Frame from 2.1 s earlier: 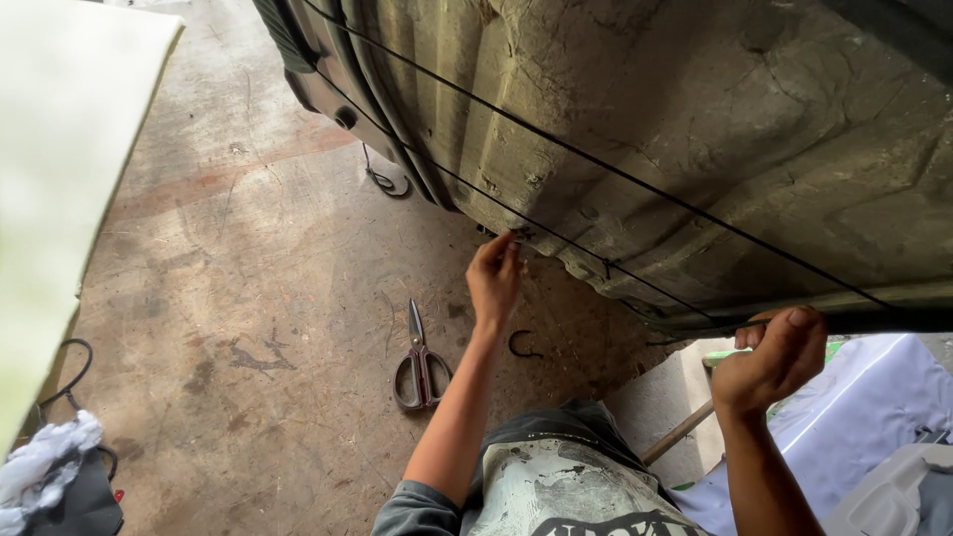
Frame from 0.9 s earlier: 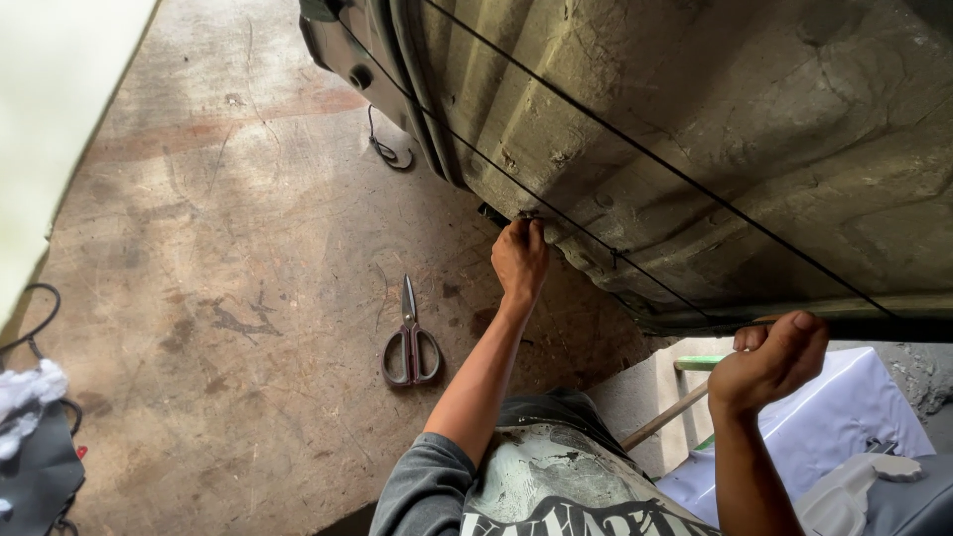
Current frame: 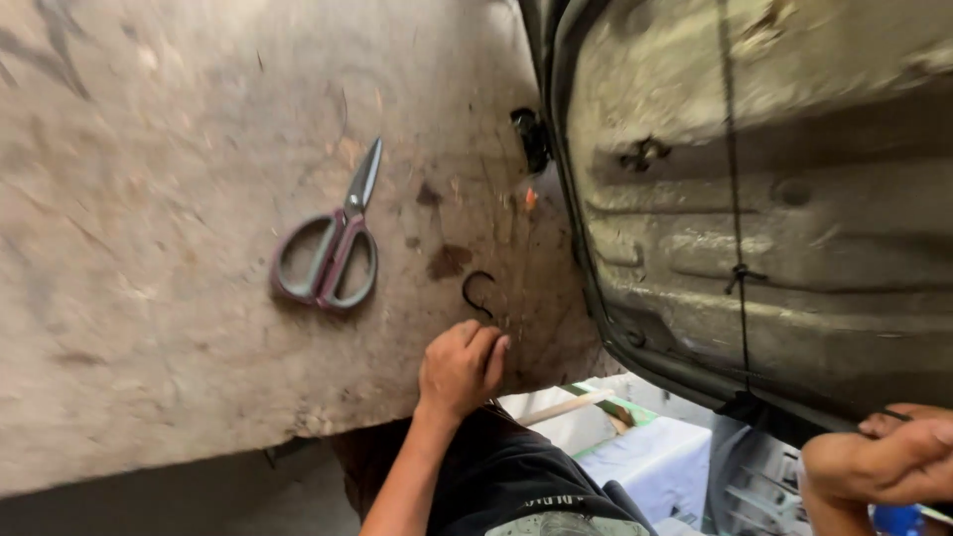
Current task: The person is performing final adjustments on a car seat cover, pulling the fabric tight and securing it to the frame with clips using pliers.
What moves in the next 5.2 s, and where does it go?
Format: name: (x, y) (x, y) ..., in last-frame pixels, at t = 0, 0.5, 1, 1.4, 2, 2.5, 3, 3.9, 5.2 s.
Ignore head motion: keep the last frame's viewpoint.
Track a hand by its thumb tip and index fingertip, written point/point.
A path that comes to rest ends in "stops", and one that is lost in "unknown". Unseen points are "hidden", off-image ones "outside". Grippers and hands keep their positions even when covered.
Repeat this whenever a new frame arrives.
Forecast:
black tie cord: (871, 412) (823, 377) (831, 365) (839, 368) (837, 404) (884, 469) outside outside outside
left hand: (504, 338)/(496, 341) (494, 349)/(487, 351) (479, 352)/(475, 355) (477, 346)/(476, 350) (483, 341)/(481, 349) (700, 443)/(674, 373) outside outside outside
right hand: outside/(884, 437) (936, 428)/(901, 419) outside/(929, 427) outside/(935, 424) (932, 444)/(886, 447) outside/(905, 488) outside outside outside

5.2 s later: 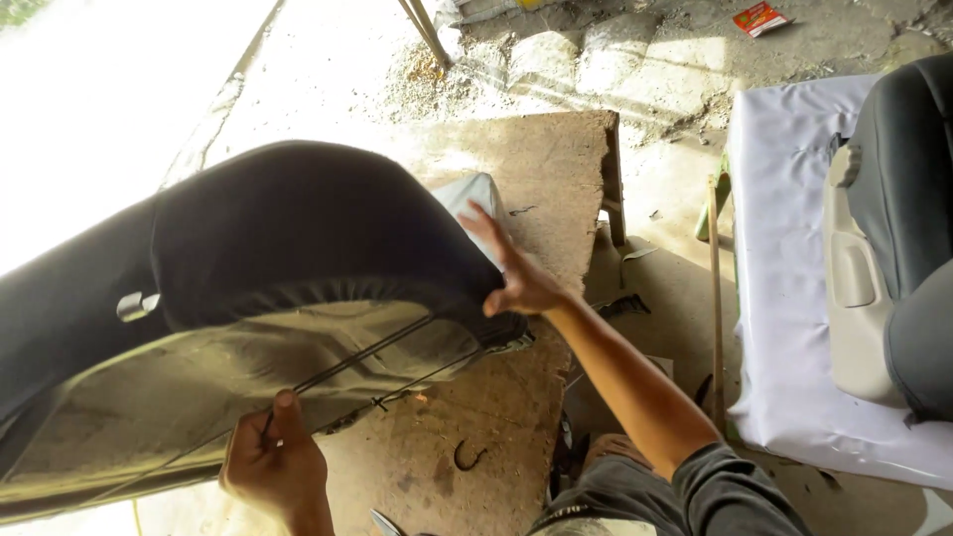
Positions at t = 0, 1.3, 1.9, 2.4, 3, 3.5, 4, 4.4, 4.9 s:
black tie cord: (305, 386) (318, 380) (280, 395) (303, 388) (356, 374) (292, 399) (299, 389) (300, 397) (309, 394)
left hand: (283, 390)/(293, 440) (251, 413)/(255, 456) outside (350, 376)/(368, 368) (481, 379)/(502, 373) (561, 309)/(564, 336) (393, 405)/(355, 378) (390, 367)/(389, 360) (454, 380)/(460, 360)
right hand: (487, 311)/(476, 208) (471, 309)/(424, 292) (448, 304)/(427, 309) (449, 305)/(423, 314) (458, 309)/(430, 318) (456, 323)/(448, 324) (443, 327)/(431, 319) (440, 322)/(430, 319) (447, 336)/(432, 325)

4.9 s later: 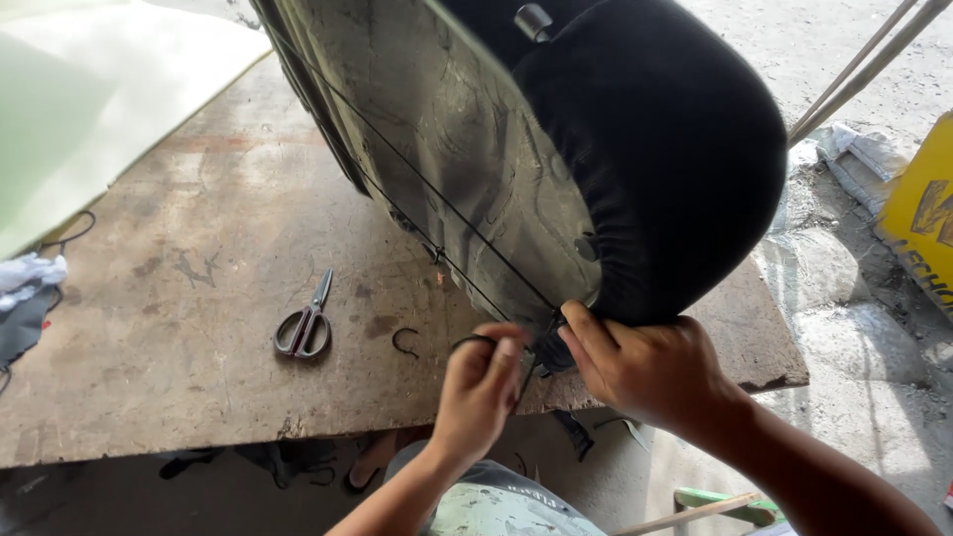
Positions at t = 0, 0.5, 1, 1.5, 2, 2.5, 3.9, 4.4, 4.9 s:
purple-handled scissors: (310, 317) (310, 317) (310, 317) (297, 309) (293, 304) (381, 334) (417, 321) (370, 336) (347, 333)
black tie cord: (432, 188) (431, 182) (431, 168) (439, 168) (445, 175) (445, 195) (430, 183) (437, 189) (433, 175)
short black cord offcut: hidden hidden hidden hidden hidden hidden (490, 396) (445, 395) (445, 395)
left hand: (513, 344)/(533, 340) (582, 377)/(565, 409) (542, 457)/(552, 400) (301, 349)/(299, 333) (311, 333)/(296, 332) (382, 358)/(371, 350) (436, 355)/(422, 344) (391, 363)/(372, 363) (368, 362)/(352, 360)
right hand: (563, 327)/(568, 307) (574, 336)/(557, 295) (561, 317)/(566, 293) (555, 327)/(560, 305) (498, 352)/(508, 344) (515, 401)/(504, 400) (430, 406)/(449, 378) (560, 315)/(577, 313) (594, 297)/(610, 350)

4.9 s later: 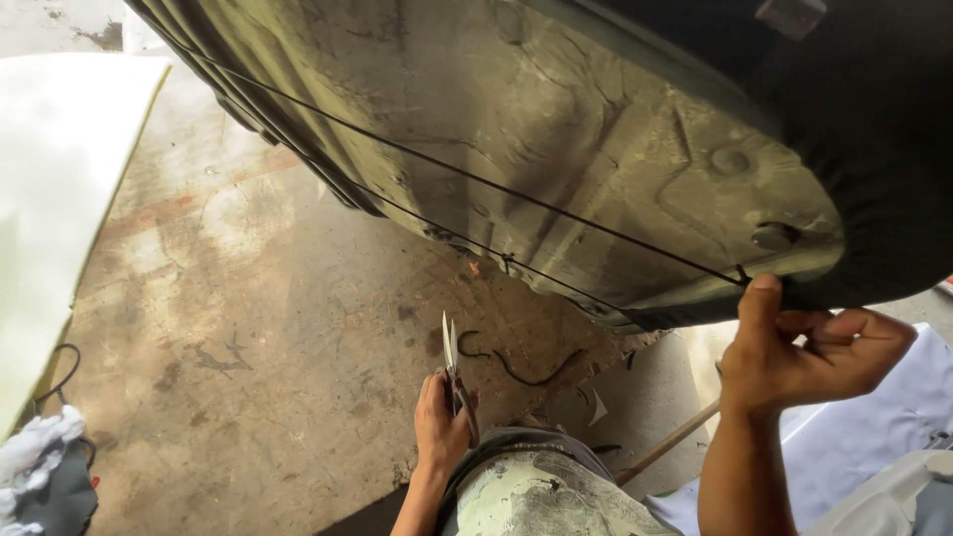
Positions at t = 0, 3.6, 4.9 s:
purple-handled scissors: (454, 378) (304, 395) (304, 395)
black tie cord: (484, 182) (543, 142) (543, 142)
left hand: (474, 392)/(458, 396) (27, 242)/(2, 202) unknown
right hand: (778, 277)/(828, 330) (462, 401)/(482, 395) (445, 405)/(421, 406)

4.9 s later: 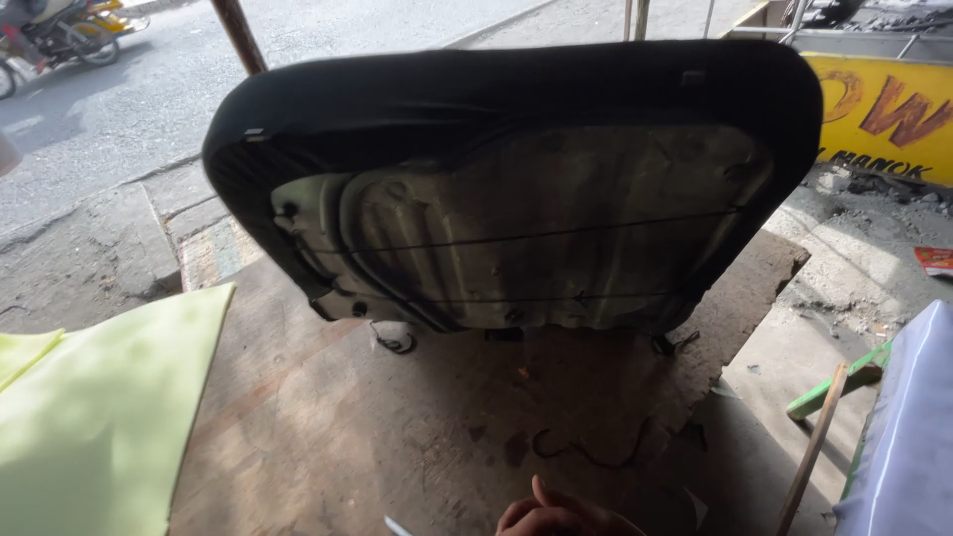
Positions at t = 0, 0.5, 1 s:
bundle of spare black cord: hidden (634, 410) (480, 489)
right hand: (545, 464)/(523, 481) (716, 368)/(718, 373) (785, 296)/(761, 280)

